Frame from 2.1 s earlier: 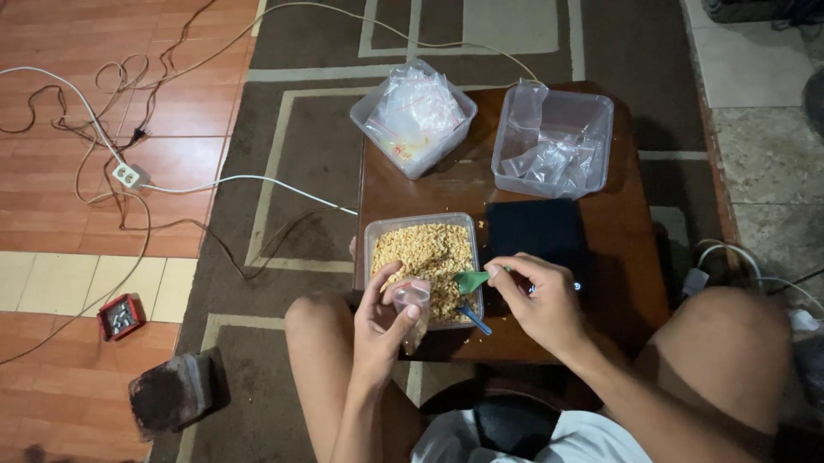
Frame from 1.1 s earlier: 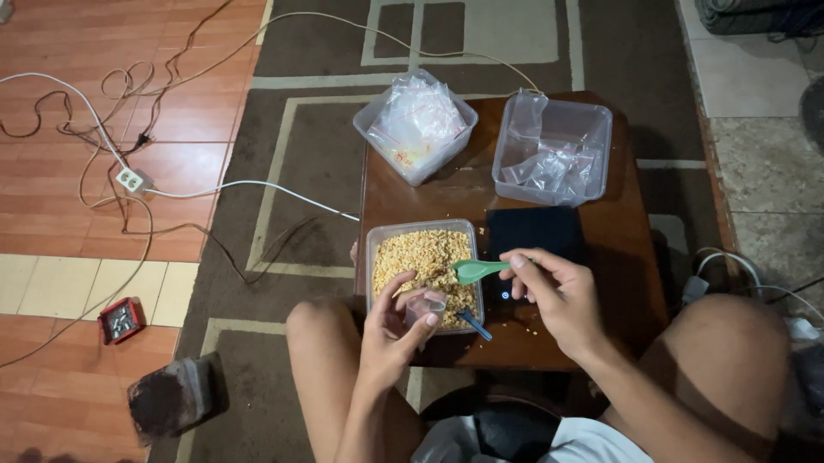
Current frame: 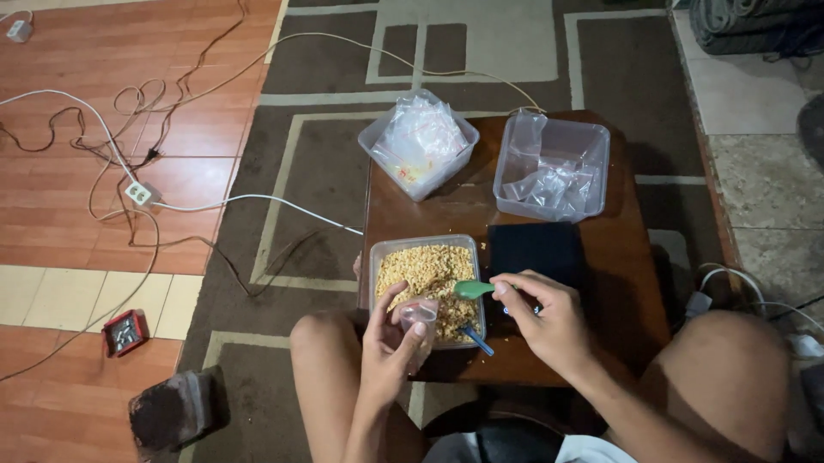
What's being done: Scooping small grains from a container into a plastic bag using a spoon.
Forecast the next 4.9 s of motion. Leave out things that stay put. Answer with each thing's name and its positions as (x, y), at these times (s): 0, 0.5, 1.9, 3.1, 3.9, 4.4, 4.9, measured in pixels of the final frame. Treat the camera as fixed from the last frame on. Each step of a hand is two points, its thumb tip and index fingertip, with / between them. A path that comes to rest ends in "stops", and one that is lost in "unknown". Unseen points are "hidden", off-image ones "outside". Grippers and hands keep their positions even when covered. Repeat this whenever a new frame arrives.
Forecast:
green plastic spoon: (479, 288) (466, 298) (479, 307) (463, 296) (472, 301) (478, 297) (466, 297)
left hand: (422, 330)/(403, 283) (417, 326)/(397, 282) (432, 338)/(408, 285) (440, 338)/(417, 288) (413, 322)/(396, 280) (432, 335)/(404, 284) (442, 337)/(417, 288)
right hand: (498, 291)/(492, 282) (488, 299)/(476, 294) (504, 299)/(491, 295) (502, 302)/(486, 291) (492, 300)/(483, 292) (507, 290)/(493, 285) (502, 299)/(484, 293)

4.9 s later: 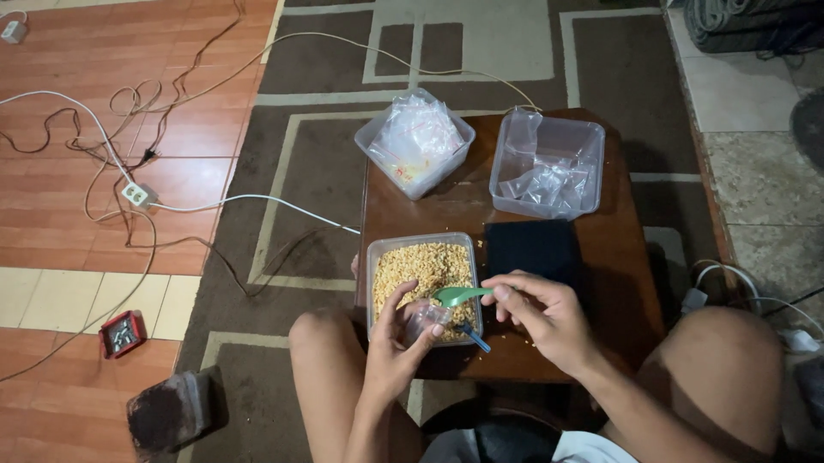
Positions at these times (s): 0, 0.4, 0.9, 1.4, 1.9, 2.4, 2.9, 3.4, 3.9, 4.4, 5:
green plastic spoon: (465, 293) (468, 289) (466, 285) (467, 266) (462, 280) (479, 278) (470, 295) (480, 288) (486, 285) (477, 282) (456, 294)
left hand: (441, 332)/(415, 284) (439, 329)/(416, 282) (439, 329)/(415, 282) (417, 318)/(402, 279) (414, 317)/(398, 276) (426, 325)/(399, 279) (425, 327)/(400, 279) (428, 328)/(401, 279) (430, 327)/(404, 279) (437, 331)/(413, 283) (438, 331)/(412, 281)
right hand: (501, 295)/(483, 289) (506, 292)/(490, 285) (505, 296)/(490, 283) (490, 276)/(481, 262) (481, 282)/(472, 276) (501, 275)/(494, 271) (490, 286)/(479, 286) (500, 283)/(491, 278) (506, 279)/(497, 275) (508, 280)/(492, 274) (492, 299)/(477, 290)

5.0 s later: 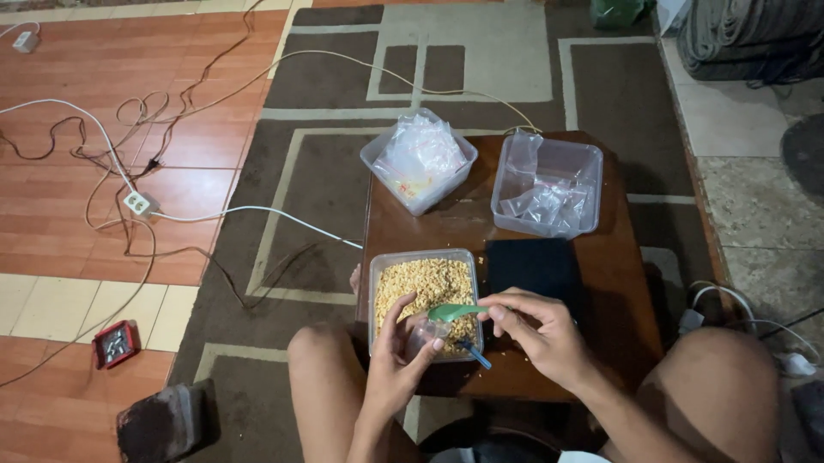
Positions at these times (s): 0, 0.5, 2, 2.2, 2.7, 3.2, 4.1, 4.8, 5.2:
green plastic spoon: (458, 310) (459, 308) (479, 319) (483, 301) (465, 312) (486, 299) (477, 312) (482, 301) (465, 310)
right hand: (494, 315)/(479, 305) (495, 319)/(481, 308) (501, 309)/(488, 305) (513, 293)/(499, 292) (502, 313)/(486, 306) (503, 298)/(497, 290) (496, 309)/(488, 301) (512, 297)/(497, 292) (500, 314)/(485, 305)

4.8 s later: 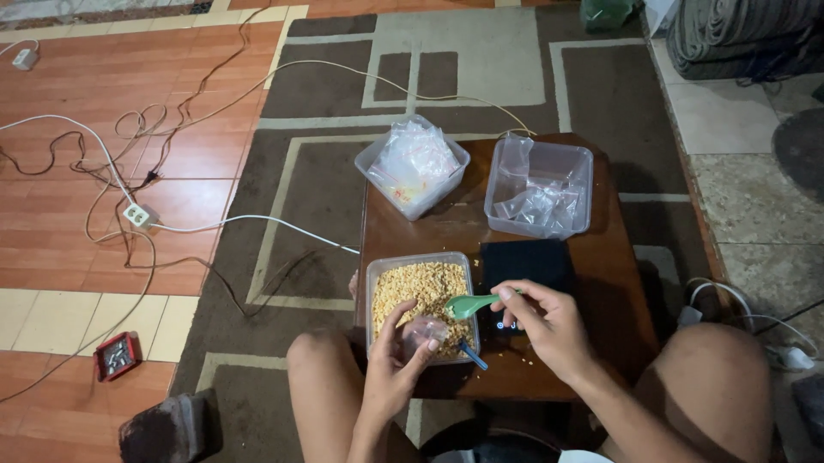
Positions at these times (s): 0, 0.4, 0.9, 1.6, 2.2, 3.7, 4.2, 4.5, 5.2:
green plastic spoon: (475, 302) (458, 312) (480, 295) (473, 306) (472, 316) (473, 296) (480, 295) (476, 281) (476, 300)
left hand: (435, 346)/(417, 303) (435, 346)/(414, 301) (431, 342)/(412, 300) (431, 340)/(412, 299) (429, 340)/(408, 298) (436, 348)/(414, 302) (432, 341)/(413, 299) (420, 335)/(403, 296) (420, 336)/(401, 295)
right hand: (505, 297)/(491, 293) (493, 315)/(478, 306) (499, 296)/(492, 289) (489, 302)/(483, 297) (489, 309)/(482, 303) (509, 295)/(492, 288) (508, 295)/(498, 287) (495, 295)/(488, 281) (494, 294)/(488, 289)

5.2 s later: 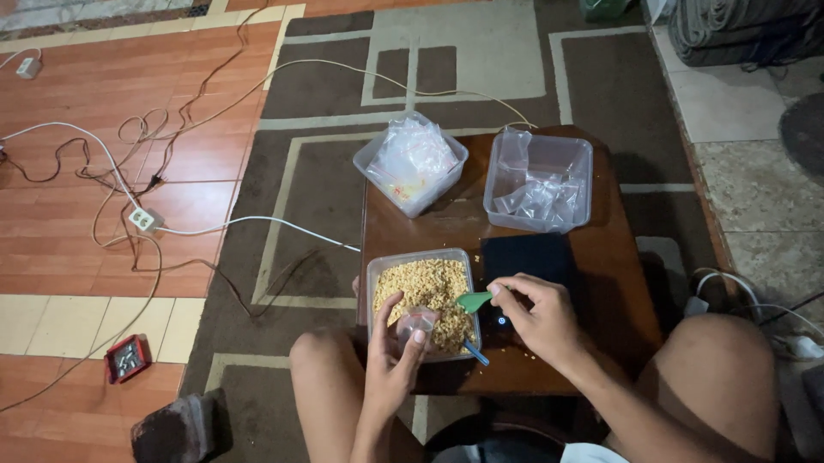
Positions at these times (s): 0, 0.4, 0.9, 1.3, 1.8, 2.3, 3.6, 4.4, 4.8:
green plastic spoon: (478, 298) (475, 306) (462, 320) (474, 303) (456, 306) (480, 300) (474, 312) (476, 310) (480, 291)
left hand: (422, 334)/(403, 294) (421, 334)/(400, 294) (418, 333)/(400, 291) (429, 336)/(403, 291) (436, 343)/(413, 297) (411, 328)/(409, 296) (416, 336)/(402, 298) (421, 340)/(405, 297) (433, 343)/(414, 302)
right hand: (495, 292)/(489, 286) (495, 297)/(487, 293) (477, 312)/(471, 304) (497, 297)/(488, 291) (489, 311)/(474, 300) (500, 295)/(492, 288) (488, 305)/(482, 296) (495, 302)/(486, 297) (511, 287)/(497, 281)

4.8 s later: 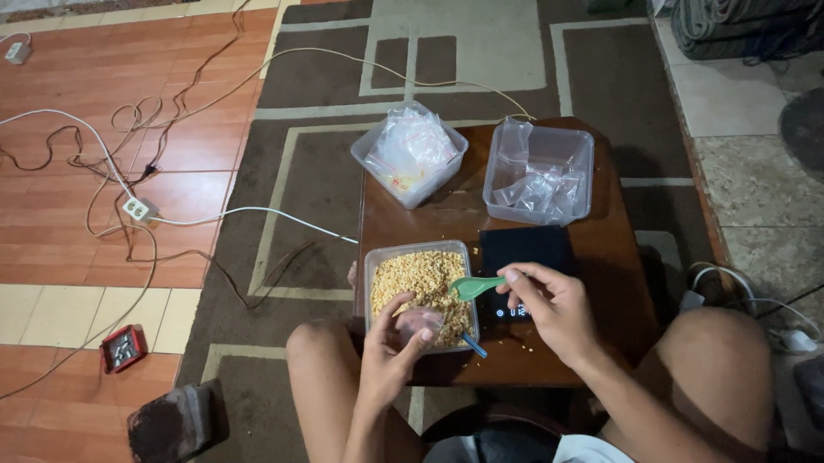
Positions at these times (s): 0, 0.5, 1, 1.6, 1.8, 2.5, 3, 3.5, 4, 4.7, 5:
green plastic spoon: (480, 284) (484, 272) (469, 296) (469, 299) (470, 299) (468, 302) (467, 310) (467, 312) (475, 289) (468, 292) (472, 296)
small clear plastic bag: (420, 324) (415, 323) (363, 328) (380, 331) (388, 327) (394, 334) (396, 335) (412, 326) (425, 327) (423, 326) (382, 333)
left hand: (433, 336)/(414, 294) (424, 331)/(412, 292) (328, 315)/(349, 279) (368, 327)/(376, 281) (397, 345)/(372, 277) (370, 318)/(399, 290) (380, 326)/(386, 291) (415, 330)/(398, 295) (439, 342)/(418, 298) (432, 334)/(418, 295) (356, 314)/(378, 285)
right hand: (512, 280)/(498, 274) (519, 275)/(506, 265) (492, 297)/(483, 288) (491, 298)/(482, 288) (490, 299)/(483, 289) (487, 303)/(479, 293) (485, 306)/(477, 298) (485, 305)/(477, 298) (506, 284)/(493, 279) (502, 291)/(489, 286) (498, 293)/(490, 287)

